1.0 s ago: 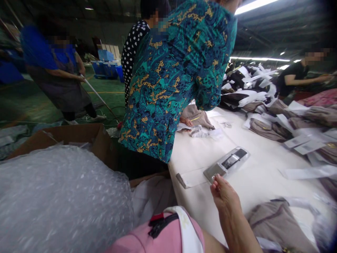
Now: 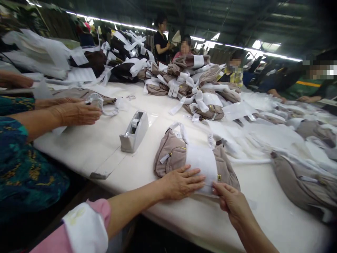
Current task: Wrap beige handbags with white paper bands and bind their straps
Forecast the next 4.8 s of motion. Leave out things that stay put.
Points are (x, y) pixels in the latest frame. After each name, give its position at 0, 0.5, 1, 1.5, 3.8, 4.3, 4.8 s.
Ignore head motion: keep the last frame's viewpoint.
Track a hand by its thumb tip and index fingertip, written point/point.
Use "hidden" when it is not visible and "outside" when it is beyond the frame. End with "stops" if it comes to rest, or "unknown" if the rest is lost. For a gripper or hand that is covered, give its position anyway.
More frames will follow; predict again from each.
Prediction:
right hand: (213, 182)/(215, 189) (210, 188)/(220, 194) (226, 191)/(227, 194) (213, 181)/(218, 188) (133, 134)/(134, 135) (118, 144)/(123, 147) (154, 167)/(157, 173)

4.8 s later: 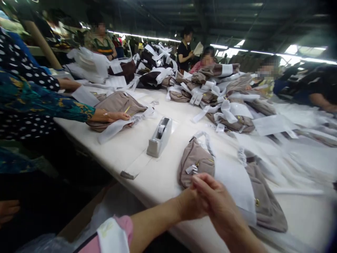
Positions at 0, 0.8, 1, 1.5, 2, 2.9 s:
right hand: (190, 177)/(191, 183) (222, 197)/(226, 202) (222, 199)/(223, 201) (237, 236)/(234, 222) (233, 227)/(228, 221) (250, 240)/(244, 223)

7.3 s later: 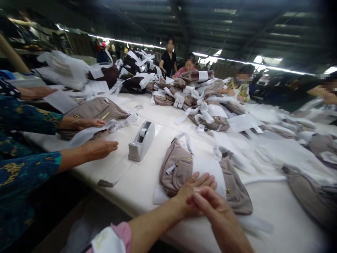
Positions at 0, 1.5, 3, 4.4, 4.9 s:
left hand: (213, 208)/(217, 185) (212, 211)/(216, 182) (212, 211)/(223, 192) (234, 207)/(234, 184) (233, 208)/(233, 184)
right hand: (190, 193)/(190, 198) (224, 195)/(230, 196) (231, 220)/(235, 213) (237, 221)/(225, 216) (232, 166)/(223, 159)

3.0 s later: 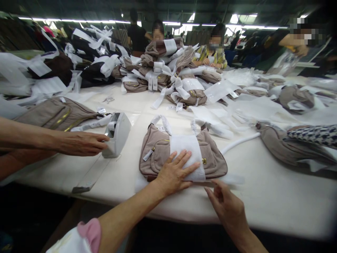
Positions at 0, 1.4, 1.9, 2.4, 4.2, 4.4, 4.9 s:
beige handbag with white paper band: (184, 155) (184, 155) (185, 155) (184, 157) (189, 148) stops
left hand: (192, 184)/(199, 163) (210, 174)/(209, 154) (208, 176)/(207, 153) (205, 175)/(206, 156) (157, 130)/(157, 124) (178, 130)/(174, 124) (178, 128)/(174, 120)
right hand: (207, 186)/(210, 180) (215, 185)/(205, 184) (206, 137)/(197, 133) (194, 132)/(191, 136) (242, 154)/(234, 140) (201, 137)/(200, 128) (199, 132)/(201, 133)

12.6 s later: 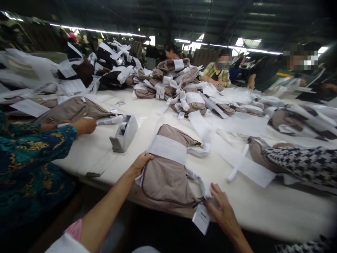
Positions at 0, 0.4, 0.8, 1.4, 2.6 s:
beige handbag with white band and barcode tag: (166, 163) (172, 155) (170, 152) (164, 154) (163, 151)
left hand: (155, 157)/(156, 154) (181, 165)/(179, 166) (195, 187)/(196, 185) (182, 192)/(186, 174) (182, 181)/(183, 171)
right hand: (207, 201)/(207, 190) (202, 192)/(201, 187) (194, 202)/(191, 199) (195, 168)/(194, 164) (189, 177)/(191, 165)

